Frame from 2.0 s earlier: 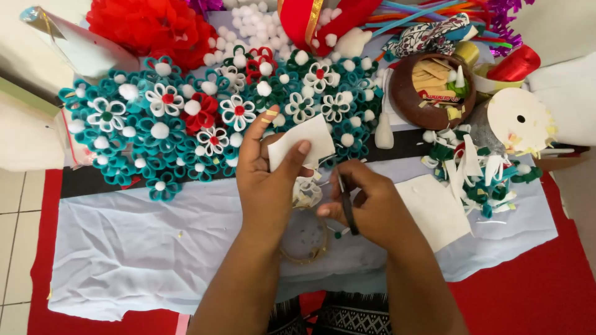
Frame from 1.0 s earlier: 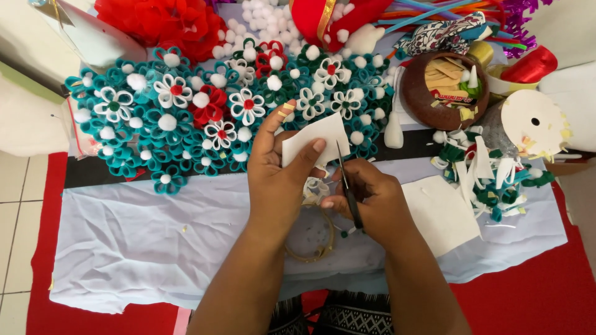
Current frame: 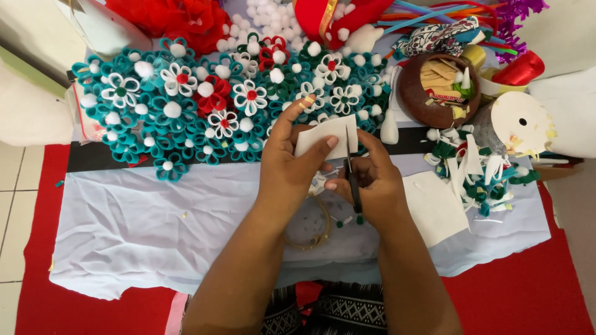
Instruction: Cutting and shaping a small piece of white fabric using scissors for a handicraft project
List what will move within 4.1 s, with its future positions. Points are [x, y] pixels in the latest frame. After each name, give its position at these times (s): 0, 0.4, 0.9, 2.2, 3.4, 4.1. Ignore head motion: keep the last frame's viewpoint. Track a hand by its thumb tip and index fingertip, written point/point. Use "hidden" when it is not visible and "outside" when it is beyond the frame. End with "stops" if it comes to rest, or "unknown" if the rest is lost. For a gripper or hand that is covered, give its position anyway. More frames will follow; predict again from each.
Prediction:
black-handled scissors: [351, 174] [354, 172] [353, 170] [416, 164] [354, 184] [353, 183]
small white fabric piece: [328, 139] [331, 142] [330, 142] [354, 168] [327, 138] [326, 138]
left hand: [333, 140]/[310, 100] [337, 143]/[317, 103] [337, 142]/[315, 103] [357, 170]/[351, 121] [323, 138]/[297, 103] [324, 140]/[297, 103]
right hand: [328, 182]/[353, 134] [327, 178]/[345, 138] [330, 176]/[340, 167] [377, 167]/[401, 150] [330, 192]/[340, 177] [329, 191]/[339, 177]

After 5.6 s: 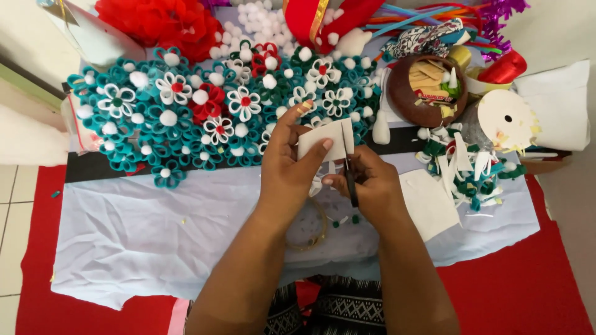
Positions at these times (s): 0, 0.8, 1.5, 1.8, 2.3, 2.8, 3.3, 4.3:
black-handled scissors: [348, 169] [354, 170] [396, 173] [356, 199] [417, 175] [394, 152] [407, 150] [385, 148]
small white fabric piece: [326, 140] [325, 150] [318, 142] [302, 139] [323, 154] [342, 169] [342, 158] [334, 160]
left hand: [327, 144]/[305, 105] [325, 148]/[304, 108] [322, 141]/[307, 108] [305, 134]/[292, 105] [327, 145]/[307, 106] [355, 168]/[347, 112] [339, 162]/[326, 104] [337, 157]/[332, 113]
right hand: [326, 176]/[336, 163] [332, 176]/[345, 170] [369, 178]/[383, 163] [336, 212]/[347, 198] [393, 155]/[421, 150] [363, 159]/[380, 148] [381, 146]/[398, 140] [353, 149]/[373, 138]

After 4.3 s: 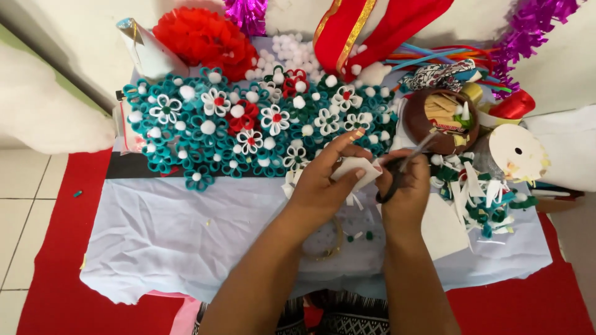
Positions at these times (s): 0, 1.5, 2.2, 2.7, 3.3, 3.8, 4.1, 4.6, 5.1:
black-handled scissors: [404, 165] [404, 167] [409, 169] [414, 174] [414, 174] [404, 196] [396, 196] [389, 196] [391, 202]
small white fabric piece: [357, 172] [366, 166] [371, 168] [372, 167] stops
left hand: [361, 169]/[359, 128] [359, 167]/[349, 131] [356, 162]/[350, 131] [363, 165]/[348, 132] [359, 165]/[347, 133] [363, 163]/[355, 136] stops
right hand: [374, 164]/[393, 156] [376, 167]/[397, 157] [379, 166]/[399, 162] [386, 166]/[407, 164] [386, 169]/[409, 160] [380, 179]/[410, 176] [373, 172]/[398, 175] [378, 167]/[388, 177] [376, 174]/[391, 185]

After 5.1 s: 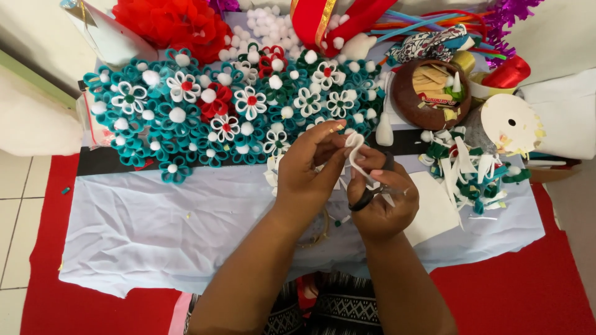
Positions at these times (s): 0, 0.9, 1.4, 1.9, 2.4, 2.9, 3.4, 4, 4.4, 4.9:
black-handled scissors: [374, 191] [402, 172] [400, 166] [394, 162] [385, 158] [386, 158] [388, 156] [356, 162] stops
small white fabric piece: [357, 152] [365, 153] [369, 149] [362, 147] [357, 150] [354, 141] [356, 145] [336, 132] [341, 135] [342, 136]
left hand: [345, 150]/[336, 121] [345, 152]/[333, 118] [354, 155]/[345, 124] [355, 158]/[341, 122] [341, 152]/[346, 147] [347, 153]/[344, 131] [346, 154]/[347, 129] [332, 144]/[323, 118] [338, 148]/[331, 122] [337, 148]/[332, 124]
right hand: [358, 162]/[374, 173] [374, 160]/[401, 160] [371, 154]/[398, 151] [368, 152]/[389, 147] [358, 152]/[380, 141] [359, 152]/[382, 141] [360, 154]/[381, 146] [332, 171]/[342, 157] stops

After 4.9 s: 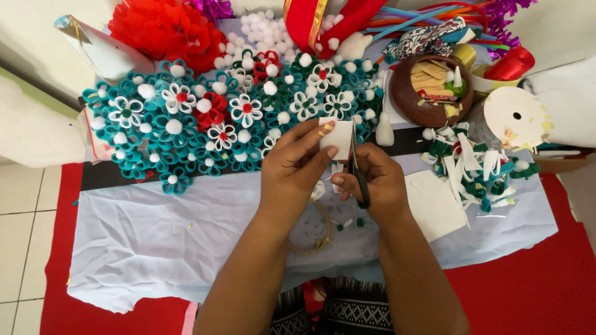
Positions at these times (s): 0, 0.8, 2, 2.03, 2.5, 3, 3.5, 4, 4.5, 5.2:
black-handled scissors: [355, 166] [384, 170] [328, 176] [328, 176] [328, 171] [329, 174] [333, 174] [342, 172] [341, 168] [343, 173]
small white fabric piece: [336, 139] [331, 139] [313, 127] [313, 127] [311, 125] [312, 125] [320, 130] [332, 139] [331, 137] [298, 141]
left hand: [332, 150]/[325, 126] [327, 152]/[319, 127] [313, 142]/[296, 117] [313, 142]/[297, 117] [312, 141]/[295, 115] [313, 142]/[297, 115] [318, 146]/[303, 120] [334, 153]/[323, 127] [333, 152]/[324, 126] [295, 144]/[291, 128]
right hand: [333, 175]/[341, 162] [363, 154]/[376, 146] [307, 180]/[318, 169] [307, 179]/[318, 168] [308, 176]/[319, 168] [315, 174]/[320, 166] [321, 176]/[322, 164] [331, 169]/[333, 162] [332, 170]/[334, 165] [324, 176]/[331, 163]

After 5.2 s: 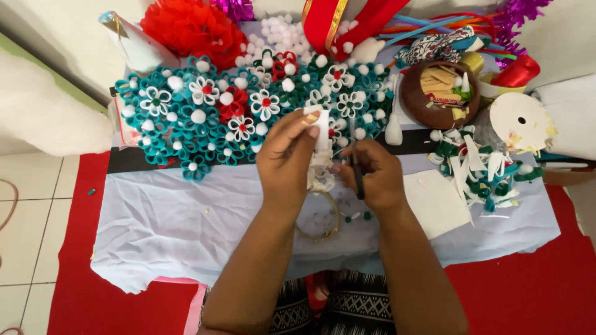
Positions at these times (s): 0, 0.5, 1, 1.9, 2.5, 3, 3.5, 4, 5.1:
black-handled scissors: [356, 163] [344, 160] [366, 141] [375, 149] [388, 137] [389, 136] [396, 136] [382, 143] [389, 139]
small white fabric piece: [318, 127] [305, 124] [303, 112] [339, 148] [340, 142] [336, 132] [340, 144] stops
left hand: [314, 130]/[312, 115] [301, 121]/[291, 96] [295, 105]/[287, 83] [340, 147]/[335, 106] [342, 145]/[338, 104] [321, 129]/[312, 97] [337, 143]/[316, 92] [327, 140]/[331, 99] [339, 148]/[333, 106]
right hand: [337, 165]/[344, 153] [329, 161]/[341, 151] [341, 138]/[351, 131] [349, 146]/[369, 124] [358, 134]/[382, 123] [361, 132]/[384, 124] [366, 131]/[389, 124] [354, 138]/[375, 131] [358, 137]/[380, 129]

